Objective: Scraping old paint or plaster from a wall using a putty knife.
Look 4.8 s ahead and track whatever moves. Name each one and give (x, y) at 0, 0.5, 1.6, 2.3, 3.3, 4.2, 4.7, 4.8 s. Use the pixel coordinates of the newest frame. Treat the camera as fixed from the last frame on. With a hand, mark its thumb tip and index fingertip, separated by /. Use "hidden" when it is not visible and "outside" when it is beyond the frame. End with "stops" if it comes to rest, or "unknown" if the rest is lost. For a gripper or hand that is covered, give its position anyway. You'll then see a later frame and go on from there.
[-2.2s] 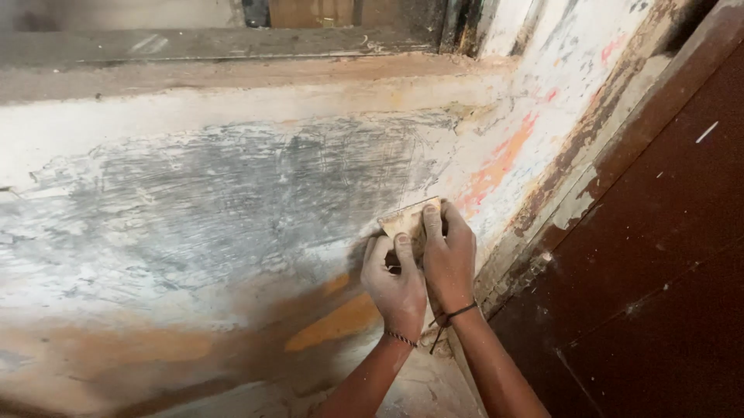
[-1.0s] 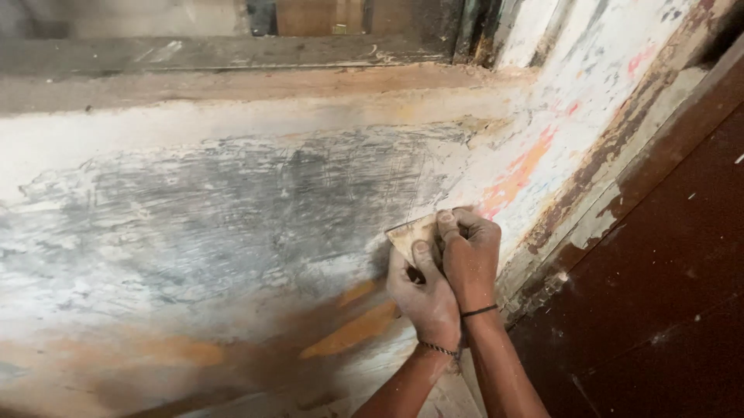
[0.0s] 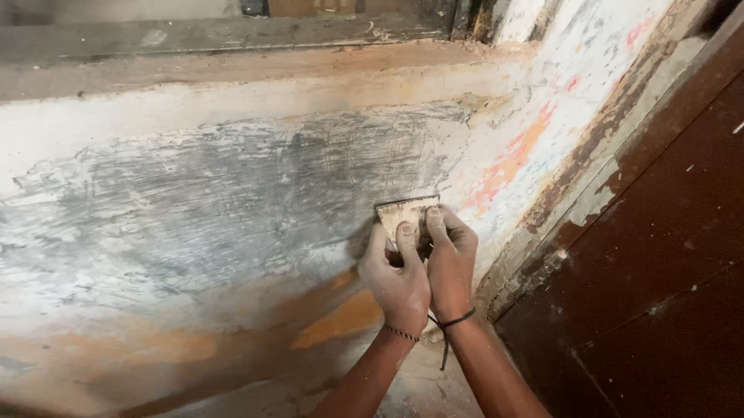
putty knife with wooden handle: (414, 228) (423, 213) (426, 213) (424, 219) (433, 222) (447, 209) (430, 237) (432, 236)
left hand: (406, 222)/(404, 238) (418, 205)/(412, 231) (417, 201)/(422, 218) (416, 210)/(418, 227) (423, 225)/(422, 251) (440, 209)/(454, 222) (425, 236)/(419, 240) (426, 232)/(421, 240)
right hand: (434, 211)/(422, 233) (443, 196)/(429, 213) (445, 192)/(436, 204) (443, 202)/(429, 215) (451, 202)/(442, 211) (463, 175)/(461, 200) (450, 223)/(436, 234) (450, 224)/(435, 233)

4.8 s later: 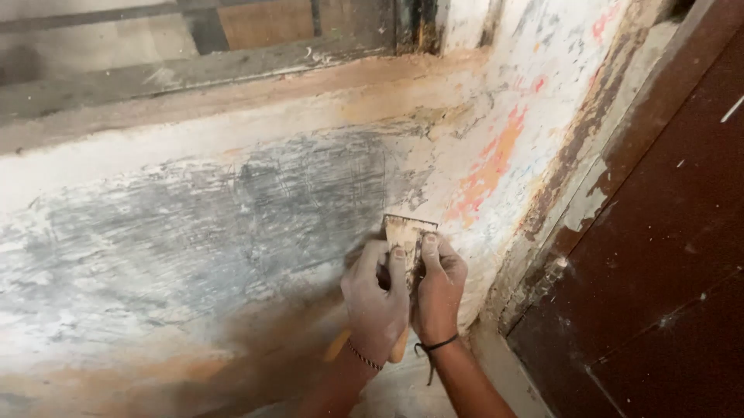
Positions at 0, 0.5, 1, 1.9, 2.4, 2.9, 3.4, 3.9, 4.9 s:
putty knife with wooden handle: (408, 251) (433, 220) (442, 234) (454, 240) (430, 270) (433, 253) (432, 253) (423, 261) (416, 246)
left hand: (398, 248)/(395, 256) (421, 213)/(418, 234) (433, 228)/(421, 247) (455, 228)/(449, 232) (419, 258)/(415, 267) (420, 240)/(417, 263) (415, 241)/(411, 262) (412, 250)/(406, 270) (405, 241)/(399, 258)
right hand: (429, 237)/(414, 246) (451, 212)/(439, 223) (466, 215)/(449, 231) (470, 227)/(459, 249) (441, 259)/(434, 257) (442, 241)/(429, 250) (442, 263)/(471, 231) (428, 279)/(437, 246) (415, 260)/(435, 231)

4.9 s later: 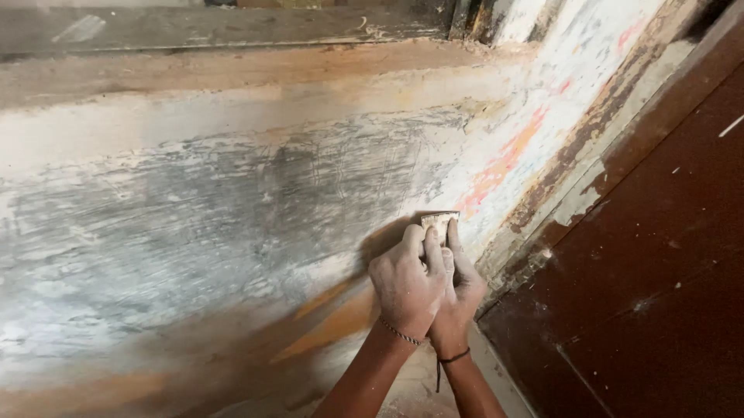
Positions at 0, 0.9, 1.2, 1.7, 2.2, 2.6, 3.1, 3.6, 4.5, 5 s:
putty knife with wooden handle: (442, 236) (431, 254) (435, 254) (465, 231) (482, 227) (506, 204) (486, 227) (538, 184) (520, 171) (499, 231)
left hand: (436, 231)/(428, 249) (419, 243)/(410, 261) (428, 242)/(417, 260) (458, 222)/(443, 245) (475, 219)/(462, 241) (500, 195)/(486, 221) (482, 219)/(465, 241) (532, 176)/(514, 197) (453, 239)/(437, 242) (399, 234)/(389, 181)
right hand: (437, 250)/(455, 220) (430, 278)/(454, 235) (434, 270)/(448, 236) (469, 245)/(482, 210) (483, 243)/(497, 207) (506, 225)/(523, 187) (489, 245)/(497, 211) (539, 204)/(556, 169) (533, 188)/(531, 160) (496, 249)/(511, 212)

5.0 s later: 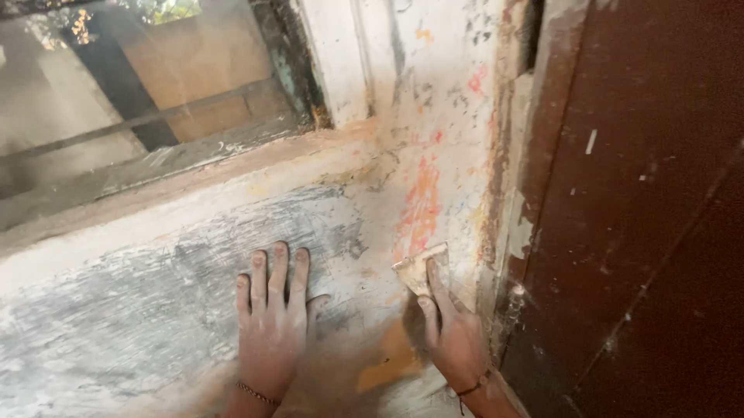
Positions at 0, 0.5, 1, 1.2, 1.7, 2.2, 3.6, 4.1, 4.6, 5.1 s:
putty knife with wooden handle: (425, 280) (431, 274) (445, 267) (441, 297) (449, 293) (439, 296) (428, 282) (433, 287) (421, 292) (422, 262)
left hand: (323, 297)/(300, 254) (335, 294)/(308, 264) (331, 294)/(315, 270) (329, 294)/(315, 271) (326, 290)/(315, 267) (321, 290)/(311, 265) (318, 293)/(317, 271) stops
right hand: (426, 297)/(434, 260) (434, 295)/(440, 256) (444, 283)/(454, 258) (441, 314)/(445, 282) (444, 308)/(452, 280) (436, 311)/(443, 283) (425, 299)/(436, 268) (428, 304)/(437, 273) (420, 310)/(426, 278) (415, 274)/(426, 242)

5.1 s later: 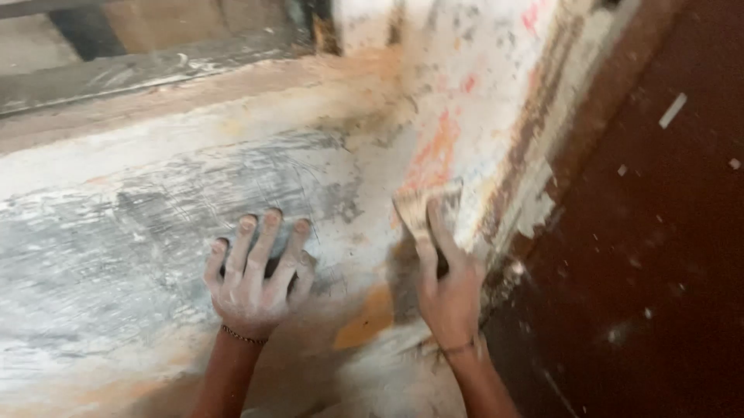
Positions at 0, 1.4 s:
right hand: (420, 237)/(436, 200) (432, 248)/(445, 209)

